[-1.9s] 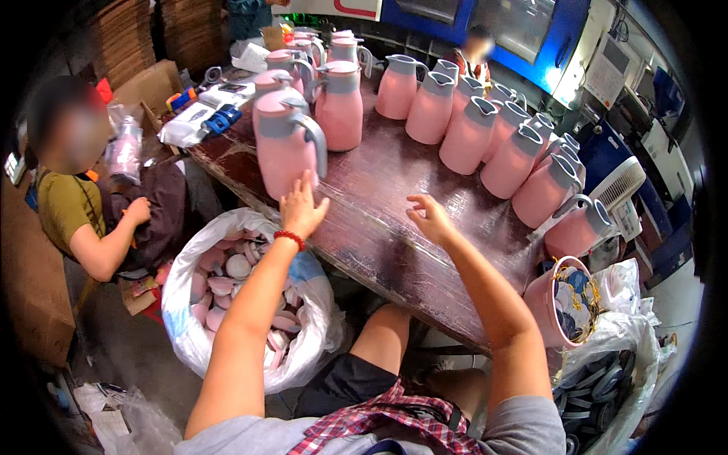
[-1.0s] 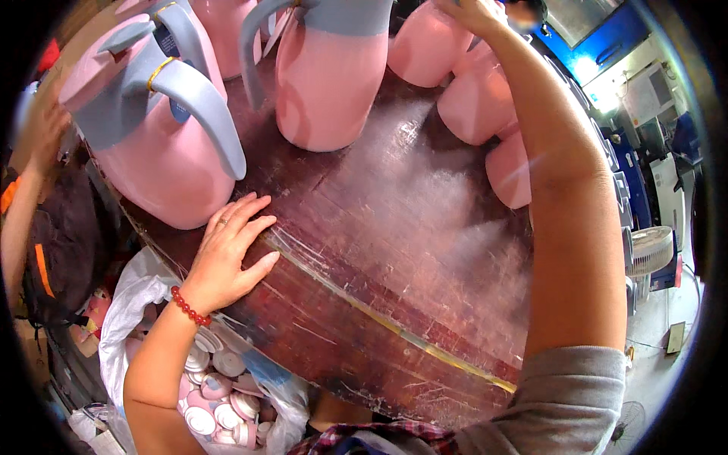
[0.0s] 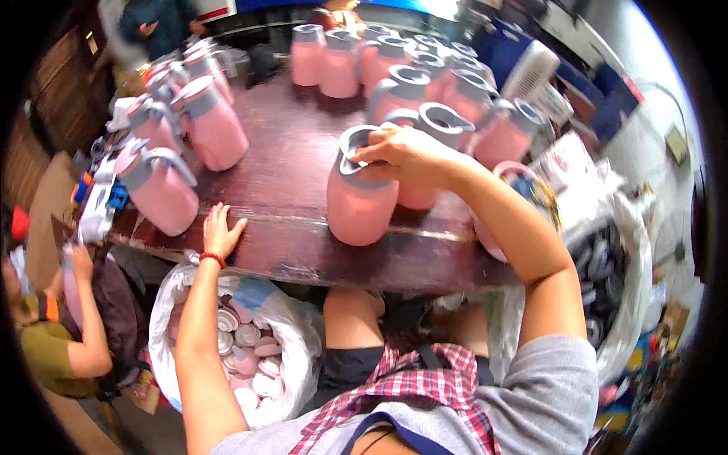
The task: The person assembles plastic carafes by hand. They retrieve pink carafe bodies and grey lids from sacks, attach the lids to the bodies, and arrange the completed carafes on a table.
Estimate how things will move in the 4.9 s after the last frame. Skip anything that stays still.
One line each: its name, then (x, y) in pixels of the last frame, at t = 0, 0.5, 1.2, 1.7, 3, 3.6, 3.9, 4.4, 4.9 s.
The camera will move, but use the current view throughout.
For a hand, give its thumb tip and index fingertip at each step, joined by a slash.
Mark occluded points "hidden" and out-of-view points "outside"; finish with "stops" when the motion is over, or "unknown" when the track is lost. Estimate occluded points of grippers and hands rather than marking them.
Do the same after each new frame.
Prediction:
pink carafe with grey handle: (362, 191) (448, 223) (385, 224) (323, 274) (429, 332) (405, 404) (372, 361) (383, 339) (417, 340)
grey round base cap: hidden hidden hidden (541, 361) (479, 313) (451, 388) (446, 297) (443, 321) (473, 294)
pink and white stopper lid: hidden hidden hidden hidden hidden hidden hidden (230, 349) (324, 344)
left hand: (244, 222)/(229, 203) (434, 163)/(413, 107) (340, 193)/(297, 160) (244, 322)/(260, 301) (328, 334)/(329, 308) (341, 353)/(366, 366) (320, 358)/(294, 326) (249, 363)/(239, 345) (322, 355)/(308, 309)
right hand: (369, 178)/(355, 165) (506, 294)/(510, 283) (516, 366)/(532, 346) (528, 364)/(531, 353) (485, 315)/(472, 293) (457, 419)/(452, 405) (447, 293)/(429, 285) (437, 313)/(418, 312) (470, 307)/(453, 295)

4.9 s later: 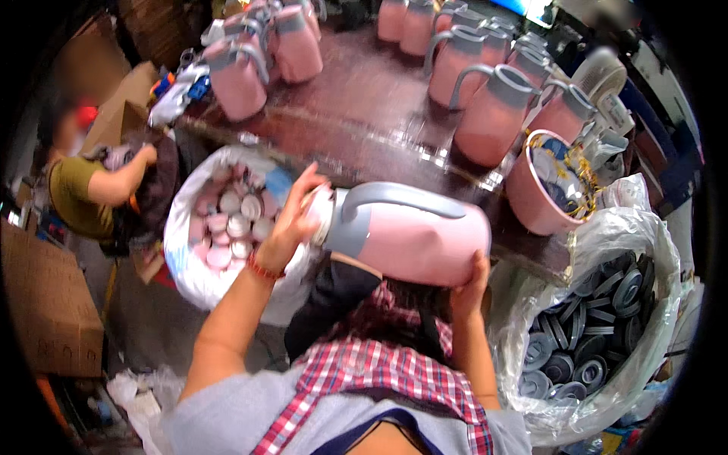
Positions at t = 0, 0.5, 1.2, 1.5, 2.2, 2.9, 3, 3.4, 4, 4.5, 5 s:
pink carafe with grey handle: (406, 235) (442, 260) (458, 251) (439, 275) (481, 241) (530, 252) (546, 186) (491, 144) (477, 172) stops
grey round base cap: (487, 245) (536, 272) (532, 265) hidden hidden hidden hidden hidden hidden hidden hidden
pink and white stopper lid: (318, 215) (346, 221) (377, 217) (401, 262) (460, 258) (533, 224) (530, 149) (487, 91) (474, 107) stops
round tag with gold string: hidden hidden hidden hidden hidden hidden hidden (569, 146) (486, 130) stops
left hand: (311, 219)/(319, 180) (342, 190)/(369, 204) (377, 210)/(382, 166) (387, 247)/(415, 193) (432, 236)/(448, 188) (487, 239)/(529, 217) (484, 170)/(521, 146) (443, 125)/(477, 127) (451, 169)/(452, 158) (431, 142)/(441, 144) (395, 123)/(409, 122)
right hand: (480, 255)/(467, 240) (495, 317)/(525, 269) (528, 274)/(512, 253) (493, 260)/(469, 255) (515, 223)/(498, 216) (503, 190)/(503, 183) (548, 168)/(545, 147) (571, 148)/(567, 141) (494, 149)/(487, 142) (487, 149)/(482, 143) (486, 149)/(479, 143)

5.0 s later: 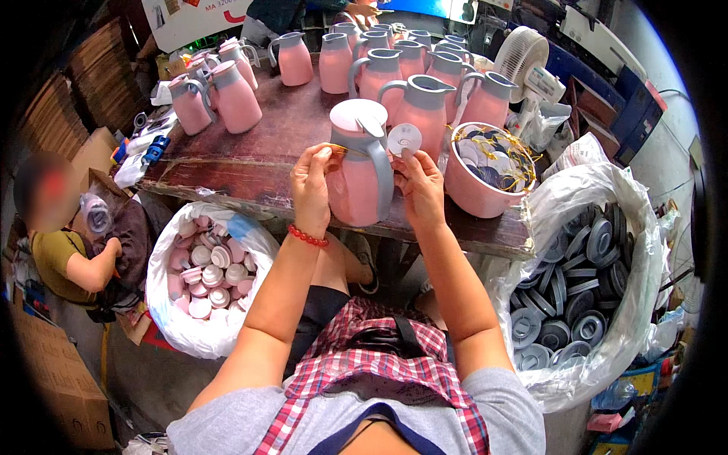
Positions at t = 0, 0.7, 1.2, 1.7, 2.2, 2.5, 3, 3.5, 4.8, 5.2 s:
pink carafe with grey handle: (361, 168) (361, 168) (361, 168) (361, 168) (363, 178) (301, 156) hidden hidden (227, 97) (227, 97)
pink carafe with grey handle: (423, 115) (423, 115) (423, 115) (423, 115) (423, 115) (423, 115) (423, 115) (413, 124) (358, 249) (372, 263)
grey round base cap: hidden hidden hidden hidden hidden hidden hidden (527, 320) (427, 238) (441, 238)
pink and white stopper lid: (358, 117) (358, 117) (358, 117) (358, 117) (363, 124) (291, 106) hidden hidden hidden hidden
round tag with gold string: (404, 140) (399, 169) (391, 163) (385, 160) (294, 123) (274, 128) hidden hidden hidden hidden
left hand: (321, 152)/(334, 149) (343, 155)/(362, 156) (365, 170)/(383, 157) (369, 159)/(376, 147) (287, 112)/(296, 113) (266, 119)/(256, 104) (404, 100)/(405, 71) (410, 102)/(387, 86) (276, 242)/(295, 229) (294, 243)/(316, 250)
right hand: (407, 155)/(401, 151) (402, 176)/(398, 164) (399, 174)/(393, 162) (386, 178)/(385, 158) (388, 186)/(397, 151) (321, 161)/(319, 124) (413, 246)/(412, 235) (509, 315)/(540, 313) (428, 255)/(419, 219) (442, 272)/(430, 236)

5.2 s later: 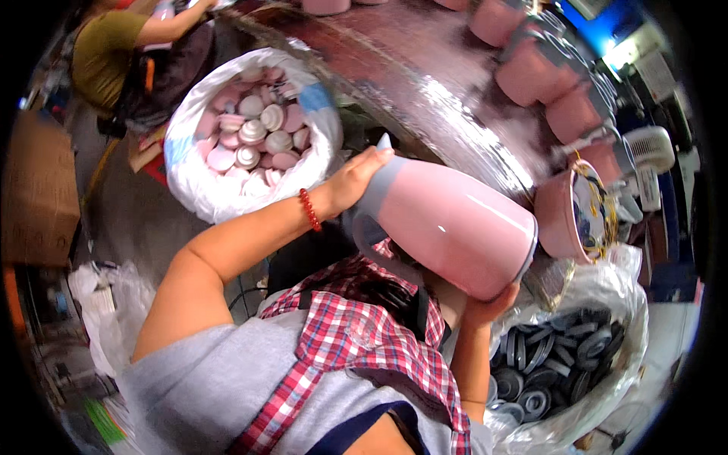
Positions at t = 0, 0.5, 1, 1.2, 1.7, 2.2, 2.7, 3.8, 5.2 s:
pink carafe with grey handle: (447, 225) (430, 214) (432, 227) (437, 224) (486, 213) (485, 225) (493, 229) (532, 162) (505, 133)
grey round base cap: (528, 253) (508, 234) (493, 264) (497, 263) (545, 264) (555, 283) (572, 294) hidden hidden
pink and white stopper lid: hidden hidden (235, 130) (235, 118) (430, 150) (399, 154) (386, 138) (575, 127) (555, 100)
round tag with gold string: hidden hidden hidden hidden hidden hidden hidden (615, 195) (538, 166)
left hand: (386, 154)/(400, 174) (326, 126)/(329, 108) (247, 136)/(227, 126) (249, 127)/(232, 116) (433, 132)/(443, 116) (421, 123)/(433, 132) (407, 101)/(428, 122) (552, 139)/(570, 149) (508, 162)/(514, 160)
right hand: (511, 286)/(515, 241) (508, 241)/(495, 225) (499, 262)/(485, 244) (501, 263)/(489, 245) (534, 276)/(531, 252) (520, 306)/(535, 273) (515, 321)/(542, 290) (612, 186)/(608, 184) (539, 169)/(533, 163)

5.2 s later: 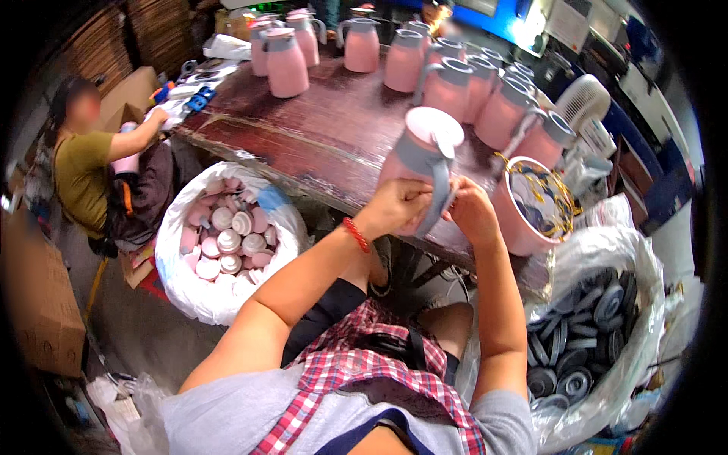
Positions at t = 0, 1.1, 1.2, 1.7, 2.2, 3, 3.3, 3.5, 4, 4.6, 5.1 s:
pink carafe with grey handle: (416, 171) (416, 171) (416, 171) (362, 143) (226, 82) stops
pink carafe with grey handle: (361, 47) (361, 47) (361, 47) (361, 47) (361, 47) (361, 47) (361, 47) (361, 47) (364, 47) (363, 43) (361, 62)
pink carafe with grey handle: (403, 61) (403, 61) (403, 61) (403, 61) (403, 61) (403, 61) (403, 61) (403, 61) (401, 52) (310, 122) (310, 122)
pink carafe with grey handle: hidden hidden hidden hidden hidden (446, 72) (446, 72) (446, 72) (446, 72) (403, 54) (388, 99)
pink carafe with grey handle: hidden hidden hidden hidden hidden (411, 40) (411, 40) (411, 40) (411, 40) (411, 40) (446, 47)
pink and white stopper lid: (435, 127) (435, 127) (435, 127) (358, 96) (212, 55) stops
round tag with gold string: (450, 191) (451, 206) (439, 209) (343, 138) (227, 74) hidden hidden hidden hidden hidden hidden
left hand: (431, 199)/(439, 194) (440, 190)/(457, 179) (445, 188)/(461, 176) (345, 138)/(339, 116) (304, 160)/(285, 133) (236, 55)/(229, 44) (231, 45)/(225, 36) (257, 20)/(253, 15) (377, 37)/(366, 32) (380, 34)/(367, 33) (365, 60)/(355, 56)
right hand: (463, 190)/(455, 188) (437, 212)/(461, 160) (426, 220)/(464, 161) (384, 157)/(389, 116) (351, 191)/(352, 170) (345, 214)/(346, 191) (347, 231)/(349, 207) (352, 235)/(349, 210) (403, 39)/(399, 32) (406, 50)/(405, 37) (424, 42)/(434, 27)

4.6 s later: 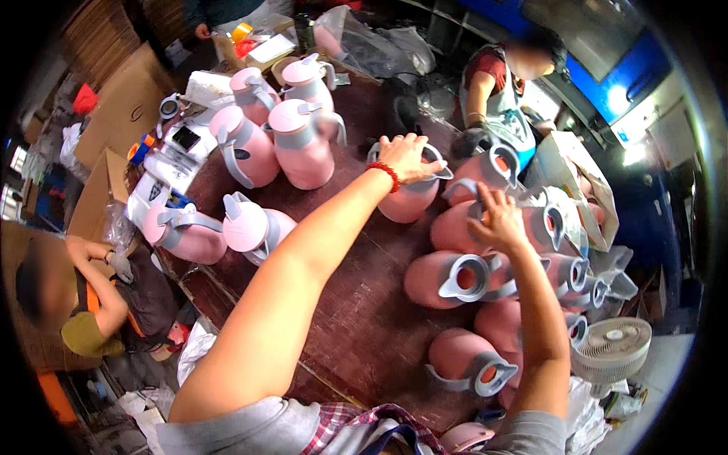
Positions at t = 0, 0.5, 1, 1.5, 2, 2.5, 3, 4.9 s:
pink carafe with grey handle: (407, 188) (383, 301) (353, 331) stops
pink carafe with grey handle: (464, 226) (397, 411) stops
pink carafe with grey handle: (482, 175) (531, 234) (501, 245) (505, 371) (506, 381) stops
pink bowl of tags: (466, 439) (466, 439) (466, 439) (466, 439) (463, 449) (457, 454) stops
left hand: (442, 169)/(421, 142) (388, 300)/(378, 271) (491, 241)/(495, 208) (458, 430)/(492, 415) outside/(472, 452) outside outside outside
right hand: (470, 222)/(481, 184) (505, 223)/(534, 193) (484, 237)/(511, 219) (480, 393)/(505, 376) outside outside outside outside

